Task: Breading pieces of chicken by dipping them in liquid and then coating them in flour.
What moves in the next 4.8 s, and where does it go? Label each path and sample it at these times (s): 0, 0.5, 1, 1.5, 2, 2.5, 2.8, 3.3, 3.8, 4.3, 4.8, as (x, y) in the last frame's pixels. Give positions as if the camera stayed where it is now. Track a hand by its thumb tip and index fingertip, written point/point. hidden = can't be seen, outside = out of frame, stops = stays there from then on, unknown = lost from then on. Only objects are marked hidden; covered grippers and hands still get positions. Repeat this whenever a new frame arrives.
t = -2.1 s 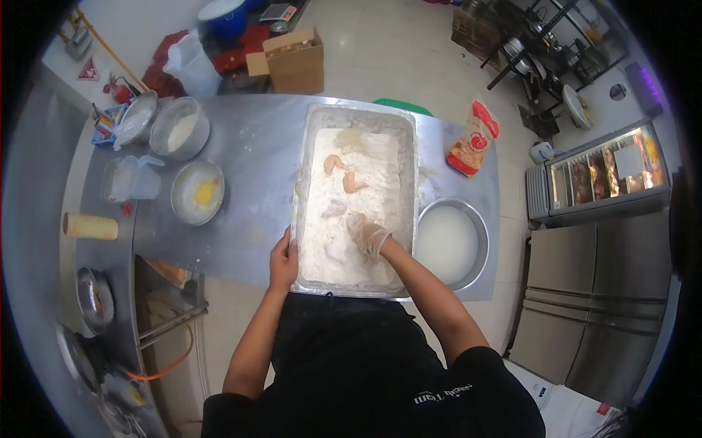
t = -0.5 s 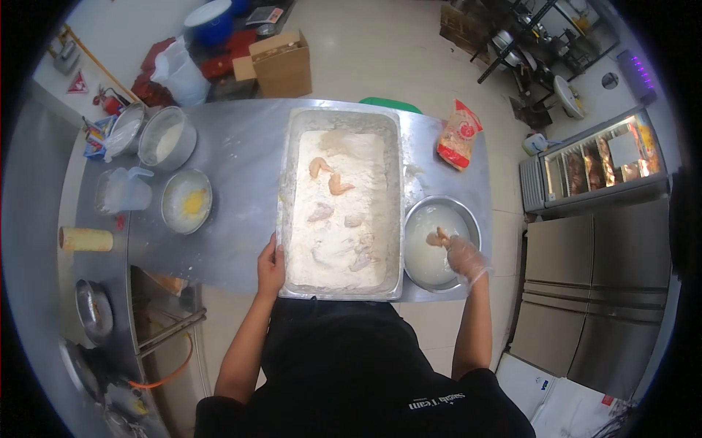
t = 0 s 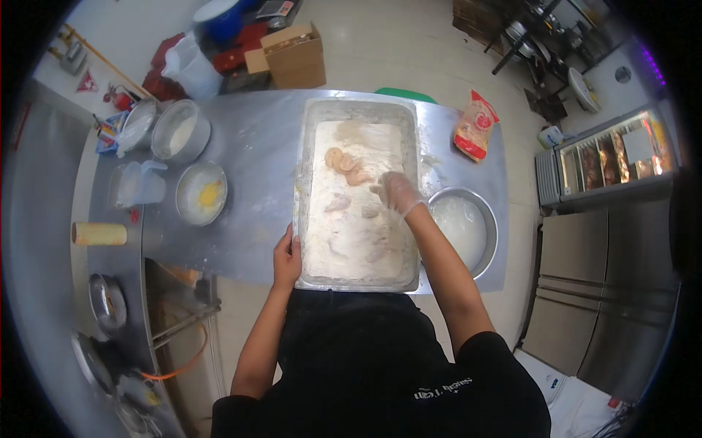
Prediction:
floured chicken wing: hidden (355, 235) (363, 235) (363, 236) (343, 218) (348, 225) (356, 236) (348, 221) stops
right hand: (373, 187)/(383, 185) (357, 237)/(358, 231) (365, 239)/(366, 236) (364, 240)/(362, 230) (351, 217)/(346, 213) (353, 223)/(348, 217) (360, 243)/(360, 234) (379, 223)/(383, 216) (385, 231)/(387, 224) (386, 247)/(382, 246) (379, 263)/(380, 260)

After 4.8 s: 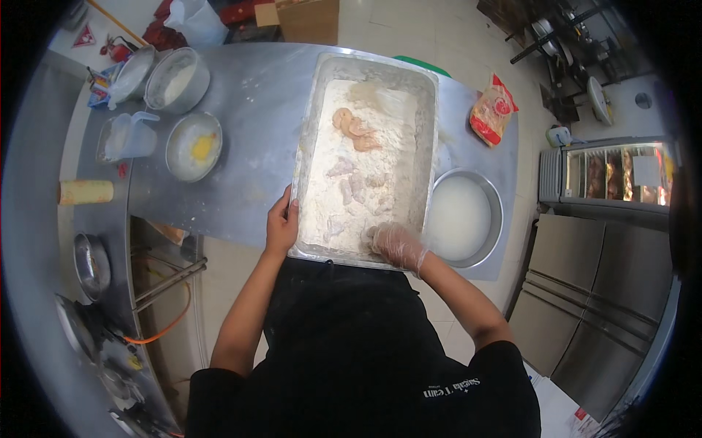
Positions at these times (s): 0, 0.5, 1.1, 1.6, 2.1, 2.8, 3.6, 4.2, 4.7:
chicken wing: (374, 237) (381, 229) (441, 223) (449, 226) (458, 222) (372, 123) stops
plump chicken piece: hidden hidden (383, 204) (383, 204) (383, 204) (383, 204) (383, 204) (375, 219) (378, 226)
right hand: (379, 236)/(380, 233) (379, 232)/(381, 229) (444, 226)/(443, 220) (448, 228)/(451, 225) (459, 229)/(465, 229) (395, 140)/(399, 132) (373, 197)/(372, 191) (374, 224)/(374, 216) (390, 205)/(389, 203)

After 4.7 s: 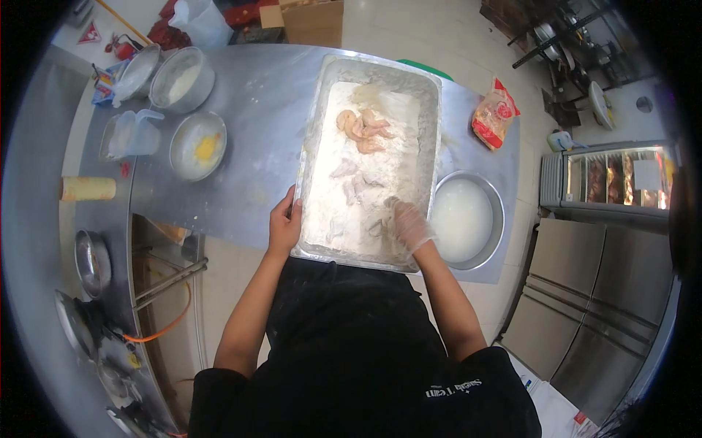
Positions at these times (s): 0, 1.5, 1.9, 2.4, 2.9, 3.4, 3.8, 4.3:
plump chicken piece: (380, 228) (377, 226) (358, 220) (352, 221) (346, 223) (382, 228) (379, 219) (369, 225)
right hand: (392, 207)/(391, 205) (395, 210)/(394, 209) (356, 218)/(360, 218) (359, 206)/(354, 197) (349, 233)/(340, 215) (387, 204)/(384, 195) (382, 217)/(382, 214) (374, 225)/(374, 224)

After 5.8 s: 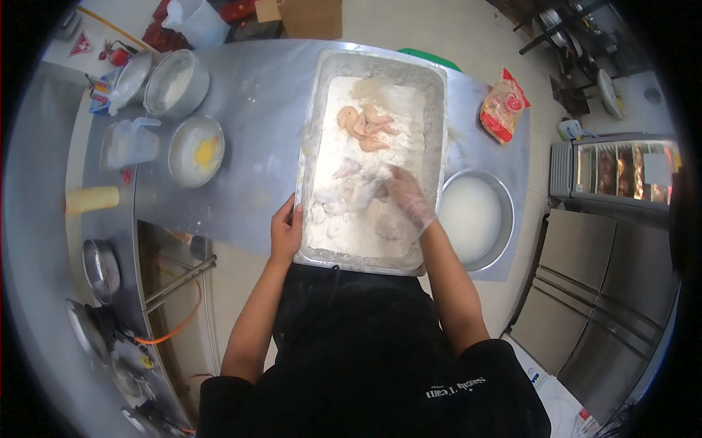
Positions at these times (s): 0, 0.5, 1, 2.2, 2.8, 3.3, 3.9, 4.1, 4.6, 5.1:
plump chicken piece: (388, 228) hidden hidden hidden hidden hidden (360, 191) (360, 194) (367, 203) (367, 201)
floured chicken wing: (362, 193) (317, 197) stops
small floured chicken piece: (380, 181) (385, 197) (385, 197) (367, 177) (362, 192) (367, 195) hidden hidden hidden hidden
right hand: (379, 179)/(373, 174) (380, 214)/(383, 210) (358, 220)/(355, 210) (373, 181)/(370, 174) (365, 198)/(368, 189) (371, 197)/(374, 196) (368, 193)/(367, 195) (366, 195)/(366, 197) (376, 203)/(380, 204) (375, 199)/(380, 198)

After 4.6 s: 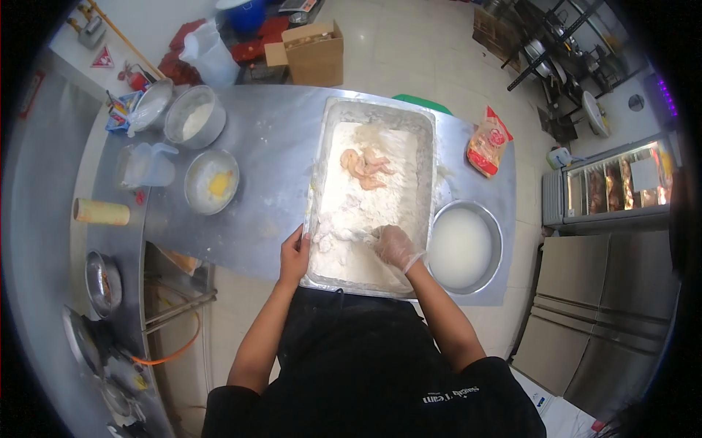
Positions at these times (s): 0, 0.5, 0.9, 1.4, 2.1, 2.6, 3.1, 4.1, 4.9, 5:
plump chicken piece: (367, 237) (368, 236) (369, 233) (371, 240) (368, 233) (394, 230) (469, 238) (460, 251) (479, 237) (473, 225)
right hand: (376, 237)/(379, 238) (375, 233)/(379, 233) (381, 229)/(383, 226) (376, 243)/(380, 239) (375, 234)/(378, 231) (414, 235)/(412, 231) (480, 247)/(478, 242) (453, 249)/(455, 247) (483, 241)/(484, 241) (475, 227)/(476, 228)

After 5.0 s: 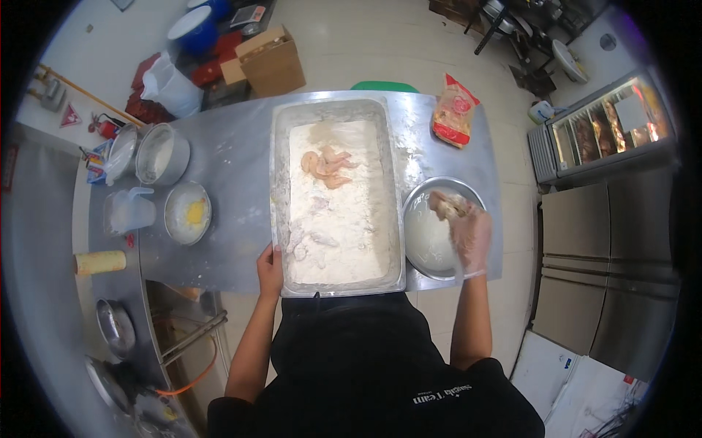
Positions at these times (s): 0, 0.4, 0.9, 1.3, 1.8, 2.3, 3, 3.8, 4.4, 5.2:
plump chicken piece: (443, 205) (342, 168) (321, 170) stops
floured chicken drumette: (319, 204) (319, 204) (316, 212) (337, 229) (328, 232) (314, 234) (316, 226) (318, 218) (328, 211) hidden
left hand: (278, 245)/(281, 237) (280, 244)/(282, 237) (283, 246)/(283, 237) (285, 244)/(284, 236) (284, 244)/(283, 235) (284, 242)/(277, 232) (222, 255)/(217, 246) (221, 274)/(218, 268) (217, 285)/(212, 279) (221, 286)/(214, 281)
right hand: (447, 207)/(450, 207) (353, 168)/(353, 165) (324, 205)/(326, 207) (337, 233)/(343, 227) (337, 231)/(336, 228) (318, 239)/(320, 228) (303, 233)/(304, 233) (321, 220)/(320, 214) (342, 212)/(342, 208) (335, 187)/(335, 175)

